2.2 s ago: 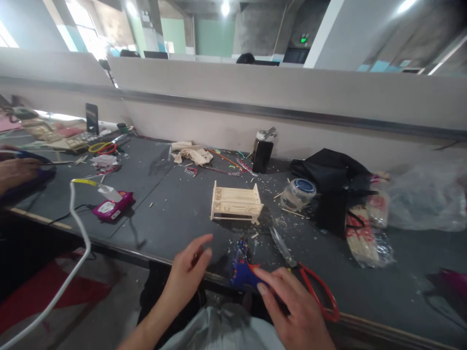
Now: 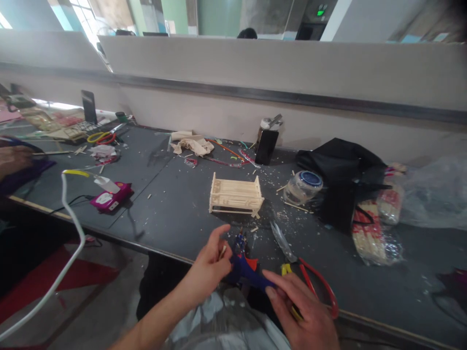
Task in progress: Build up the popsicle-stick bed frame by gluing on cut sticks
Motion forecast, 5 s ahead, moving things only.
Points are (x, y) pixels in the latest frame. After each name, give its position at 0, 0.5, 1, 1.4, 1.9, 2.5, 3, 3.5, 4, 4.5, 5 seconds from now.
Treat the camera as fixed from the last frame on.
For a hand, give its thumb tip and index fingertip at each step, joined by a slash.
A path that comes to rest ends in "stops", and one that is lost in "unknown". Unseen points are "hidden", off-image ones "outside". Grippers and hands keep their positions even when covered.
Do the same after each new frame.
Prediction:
left hand: (229, 260)/(233, 228) (219, 249)/(225, 231) (211, 209)/(212, 205) (211, 199)/(214, 203) (212, 202)/(215, 205) (213, 225)/(214, 219) (220, 222)/(222, 209) stops
right hand: (271, 291)/(261, 275) (250, 271)/(246, 249) (264, 223)/(261, 206) (262, 212)/(254, 201) (267, 210)/(260, 201) (268, 222)/(266, 212) (240, 233)/(232, 215) (238, 227)/(227, 209) (238, 227)/(227, 210) (240, 226)/(231, 210) (244, 229)/(234, 213)

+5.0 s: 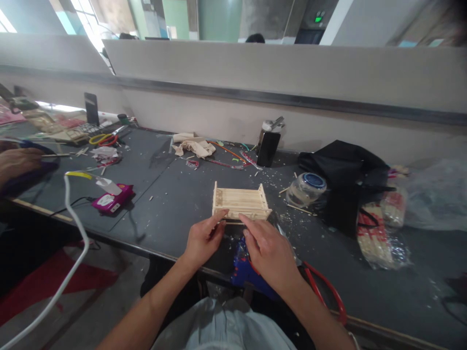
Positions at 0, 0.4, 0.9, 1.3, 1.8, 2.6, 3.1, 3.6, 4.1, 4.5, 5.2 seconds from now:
short cut wooden stick: hidden hidden hidden (231, 263) (219, 225) (218, 213) (218, 208) hidden hidden hidden hidden
left hand: (223, 226)/(227, 212) (221, 230)/(224, 212) (224, 302)/(235, 247) (225, 258)/(224, 270) (213, 229)/(213, 227) (214, 220)/(224, 205) (216, 215)/(217, 218) stops
right hand: (248, 231)/(237, 215) (251, 236)/(240, 219) (236, 288)/(227, 289) (240, 265)/(233, 260) (228, 229)/(225, 230) (224, 217)/(224, 221) (225, 218)/(223, 218) (234, 220)/(231, 212) (233, 218)/(228, 210) stops

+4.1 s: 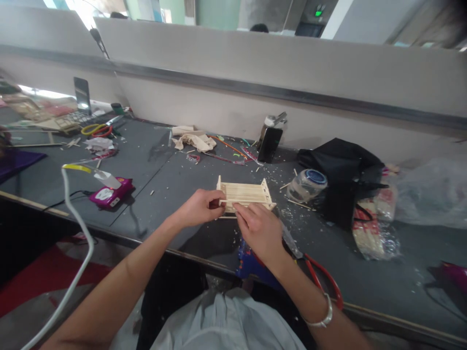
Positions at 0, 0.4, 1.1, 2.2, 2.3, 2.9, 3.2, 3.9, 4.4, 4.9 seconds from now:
short cut wooden stick: hidden hidden hidden hidden hidden hidden hidden (242, 225) (278, 255) (288, 263)
left hand: (220, 209)/(222, 211) (220, 209)/(222, 211) (220, 209)/(222, 211) (220, 208)/(225, 209) (220, 207)/(224, 209) (221, 207)/(225, 209) (220, 208)/(223, 209) (220, 212)/(221, 200) (230, 213)/(230, 205) (231, 210)/(231, 208)
right hand: (239, 212)/(232, 205) (238, 213)/(232, 205) (238, 213)/(232, 206) (239, 212)/(232, 205) (239, 212)/(232, 205) (239, 213)/(232, 205) (238, 213)/(232, 206) (250, 227)/(246, 231) (284, 262)/(280, 261) (294, 270)/(291, 269)

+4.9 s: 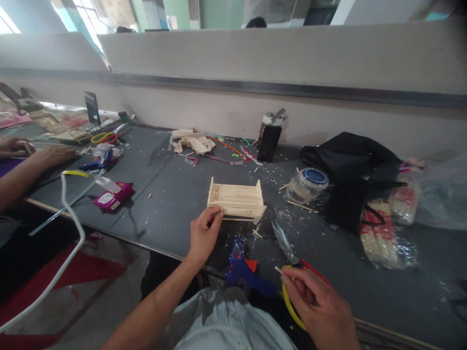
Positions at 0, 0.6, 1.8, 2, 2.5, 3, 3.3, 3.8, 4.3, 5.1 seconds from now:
left hand: (221, 214)/(223, 211) (221, 213)/(223, 212) (220, 215)/(223, 210) (219, 215)/(222, 210) (217, 225)/(217, 212) (218, 229)/(222, 216) (217, 229)/(221, 216) (219, 215)/(222, 209) (220, 213)/(222, 211) (203, 213)/(204, 204)
right hand: (284, 278)/(282, 276) (279, 276)/(280, 280) (232, 220)/(222, 207) (232, 220)/(221, 208) (233, 219)/(222, 208) (233, 219)/(222, 209) (233, 220)/(222, 208) (232, 218)/(222, 208) (232, 217)/(222, 207) (267, 207)/(265, 200)

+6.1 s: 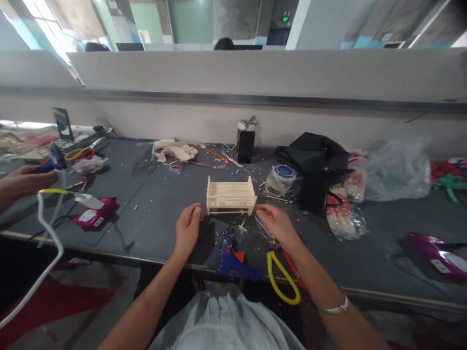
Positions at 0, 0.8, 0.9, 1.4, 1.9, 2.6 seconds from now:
left hand: (199, 208)/(201, 204) (208, 209)/(210, 207) (208, 209)/(210, 207) (201, 216)/(204, 218) (225, 262)/(233, 260) (238, 291)/(245, 305)
right hand: (258, 209)/(253, 207) (253, 208)/(249, 209) (252, 209)/(249, 209) (261, 216)/(257, 210) (247, 263)/(247, 240) (236, 275)/(228, 266)

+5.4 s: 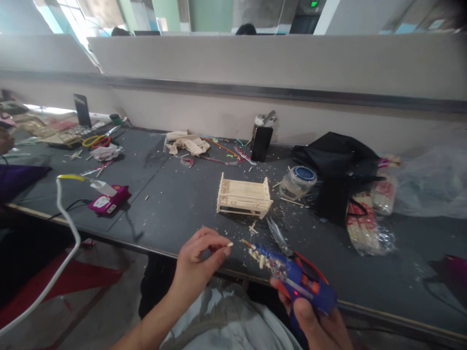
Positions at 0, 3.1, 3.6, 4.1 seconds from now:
blue hot glue gun: (296, 278) (287, 277) (295, 283) (287, 284)
short cut wooden stick: (230, 245) (231, 241) (232, 234) (230, 234)
left hand: (229, 249)/(230, 247) (232, 244)/(234, 243) (232, 234)/(234, 232) (231, 235)/(233, 236)
right hand: (295, 294)/(280, 279) (285, 291)/(272, 258) (293, 297)/(279, 257) (284, 299)/(275, 259)

